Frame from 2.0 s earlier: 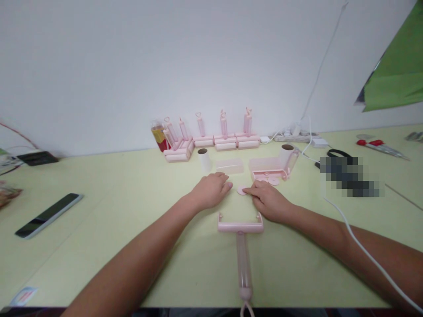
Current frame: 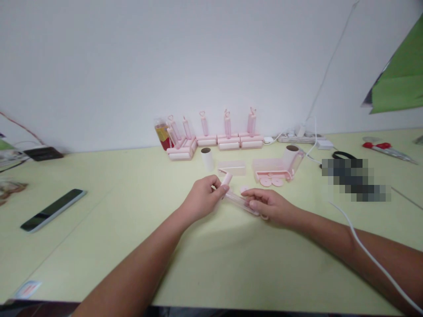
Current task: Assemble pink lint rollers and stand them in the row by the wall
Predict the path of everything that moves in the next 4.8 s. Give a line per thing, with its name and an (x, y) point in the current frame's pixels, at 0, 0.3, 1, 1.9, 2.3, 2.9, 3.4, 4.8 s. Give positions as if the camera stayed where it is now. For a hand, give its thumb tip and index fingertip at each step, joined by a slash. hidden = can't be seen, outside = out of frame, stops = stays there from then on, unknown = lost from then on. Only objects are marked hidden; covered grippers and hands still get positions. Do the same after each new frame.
pink roller bracket: (225, 183) (228, 194) (232, 208) (233, 203) (232, 212) (234, 176) (242, 177) (233, 177)
clear pink handle tube: (239, 201) (244, 198) (246, 209) (248, 205) (250, 214) (241, 212) (240, 210) (241, 216)
left hand: (230, 188)/(222, 194) (232, 188)/(233, 192) (238, 209)/(247, 204) (240, 202)/(245, 200) (234, 217)/(245, 217) (232, 176)/(235, 174) (237, 176)/(238, 178) (247, 210)/(252, 193)
right hand: (250, 204)/(243, 199) (253, 208)/(246, 201) (253, 218)/(247, 216) (252, 213)/(250, 214) (256, 223)/(254, 219) (249, 221)/(249, 217) (245, 218)/(245, 211) (249, 225)/(250, 221)

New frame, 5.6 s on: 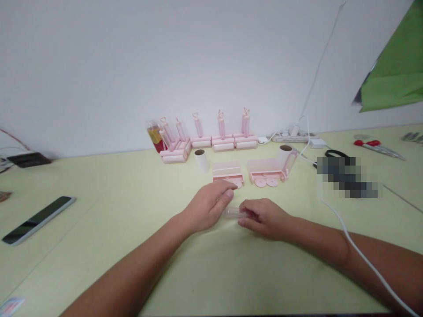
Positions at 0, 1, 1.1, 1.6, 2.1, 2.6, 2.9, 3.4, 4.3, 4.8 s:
clear pink handle tube: (238, 213) (230, 212) (230, 214) (229, 210) (193, 179) (199, 163) (205, 164) (206, 170) stops
pink handle cap with loop: hidden (241, 211) (241, 212) (243, 208) (243, 207) (242, 207) (241, 208) (241, 208) (240, 217) (195, 184)
left hand: (234, 198)/(240, 193) (239, 219)/(233, 214) (240, 221)/(233, 216) (236, 217)/(234, 205) (196, 188)/(201, 180) (202, 168)/(202, 157) (207, 166)/(208, 159) (206, 164)/(210, 155) (243, 227)/(247, 216) (198, 187)/(196, 184)
right hand: (241, 223)/(245, 219) (241, 207)/(249, 226) (241, 210)/(252, 227) (242, 210)/(255, 220) (241, 209)/(252, 220) (241, 209)/(252, 220) (241, 210)/(252, 221) (240, 210)/(251, 221) (242, 217)/(250, 227) (242, 216)/(251, 225)

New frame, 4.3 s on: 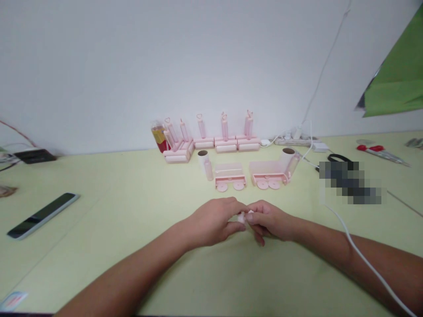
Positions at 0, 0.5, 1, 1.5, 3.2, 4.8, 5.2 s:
pink handle cap with loop: (243, 217) (198, 184) (202, 178) stops
pink roller bracket: (204, 140) (204, 140) (204, 140) (204, 140) (204, 140) (242, 186) (243, 200)
clear pink handle with heart loop: (202, 128) (202, 128) (202, 128) (202, 128) (202, 128) (246, 155) (214, 192)
translucent roller cover: (204, 145) (204, 145) (204, 145) (204, 145) (204, 145) (252, 198) (253, 212)
white lint paper roll: (204, 144) (204, 144) (204, 144) (204, 144) (204, 144) (247, 198) (249, 210)
left hand: (245, 228)/(249, 217) (201, 188)/(199, 184) (206, 180)/(201, 177) (209, 185)/(204, 178) (205, 127)/(201, 119) (228, 145)/(224, 127) (233, 211)/(231, 190)
right hand: (245, 218)/(253, 228) (244, 217)/(253, 226) (243, 217)/(252, 227) (243, 220)/(250, 227) (240, 221)/(245, 225) (248, 211)/(241, 194) (249, 221)/(239, 205)

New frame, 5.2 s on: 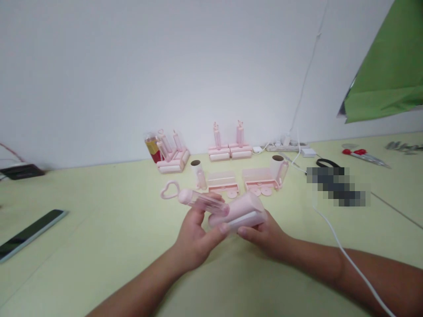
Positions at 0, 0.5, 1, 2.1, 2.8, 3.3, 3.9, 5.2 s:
pink roller bracket: (237, 210) (174, 184) (184, 188) (231, 216) (226, 227) hidden hidden (166, 212)
clear pink handle with heart loop: (206, 203) (136, 184) (147, 184) (199, 206) hidden hidden hidden (136, 244)
translucent roller cover: (243, 223) (237, 204) (223, 210) (220, 208) stops
white lint paper roll: (242, 220) (187, 186) (197, 191) (245, 223) (245, 229) (249, 247) (240, 249) (241, 222)
left hand: (224, 223)/(222, 202) (161, 180)/(168, 183) (170, 184)/(176, 185) (225, 220)/(225, 211) (228, 243)/(233, 224) (242, 259)/(233, 260) (245, 263)/(228, 258) (196, 226)/(194, 216)
right hand: (240, 232)/(231, 216) (240, 217)/(239, 190) (243, 218)/(232, 205) (240, 242)/(231, 222) (239, 241)/(238, 227) (236, 270)/(231, 253) (233, 276)/(228, 255) (234, 237)/(232, 219)

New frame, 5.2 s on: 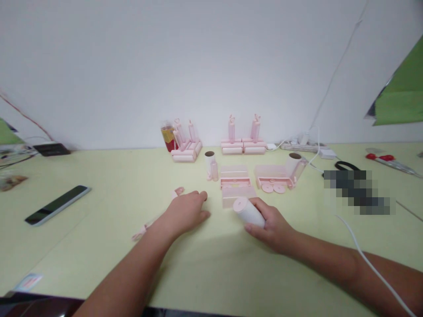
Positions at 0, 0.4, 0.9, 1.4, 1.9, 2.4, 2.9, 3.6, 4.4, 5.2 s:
clear pink handle with heart loop: (153, 221) (160, 216) stops
white lint paper roll: (251, 214) (248, 213) (247, 218) (248, 217) (256, 203) (262, 198) (244, 193) (218, 186) (208, 184) (209, 184)
pink round end cap: (240, 204) (235, 208) (231, 215) (232, 214) (236, 224) hidden hidden (236, 223) stops
left hand: (207, 213)/(205, 204) (233, 208)/(235, 204) (228, 221)/(234, 214) (226, 220)/(236, 212) (239, 231)/(238, 224) (261, 231)/(257, 229) (251, 223)/(245, 220) (220, 185)/(213, 176) (214, 182)/(204, 170) (185, 180)/(182, 180)
right hand: (246, 227)/(244, 210) (245, 225)/(241, 207) (246, 230)/(239, 212) (246, 228)/(241, 210) (249, 213)/(254, 194) (254, 209)/(259, 192) unknown

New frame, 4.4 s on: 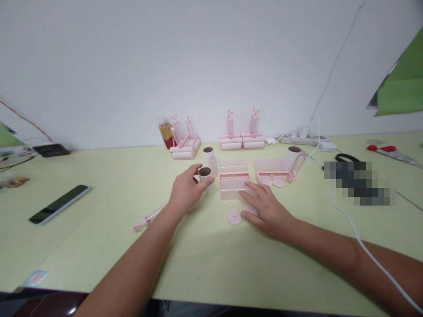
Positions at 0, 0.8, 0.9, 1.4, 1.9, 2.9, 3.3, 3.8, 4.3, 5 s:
pink roller bracket: (179, 198) (179, 198) (179, 198) (188, 216) (260, 203) (262, 206) (264, 206) (264, 210) (248, 190) (248, 198)
clear pink handle with heart loop: (156, 214) (156, 214) (159, 216) (171, 224) (239, 200) (243, 209) (244, 212) (240, 212) (206, 182) (231, 203)
left hand: (212, 178)/(203, 167) (183, 177)/(180, 177) (179, 189)/(174, 190) (181, 227)/(181, 227) (245, 208)/(241, 199) (247, 217)/(251, 197) (248, 218)/(251, 197) (251, 222)/(255, 213) (221, 190)/(217, 186) (232, 208)/(228, 209)
right hand: (245, 213)/(240, 193) (243, 216)/(239, 194) (242, 216)/(239, 193) (247, 212)/(241, 194) (258, 195)/(246, 191) (260, 202)/(247, 201) (258, 203)/(246, 201) (264, 208)/(250, 206) (255, 195)/(251, 195) (255, 199)/(251, 198)

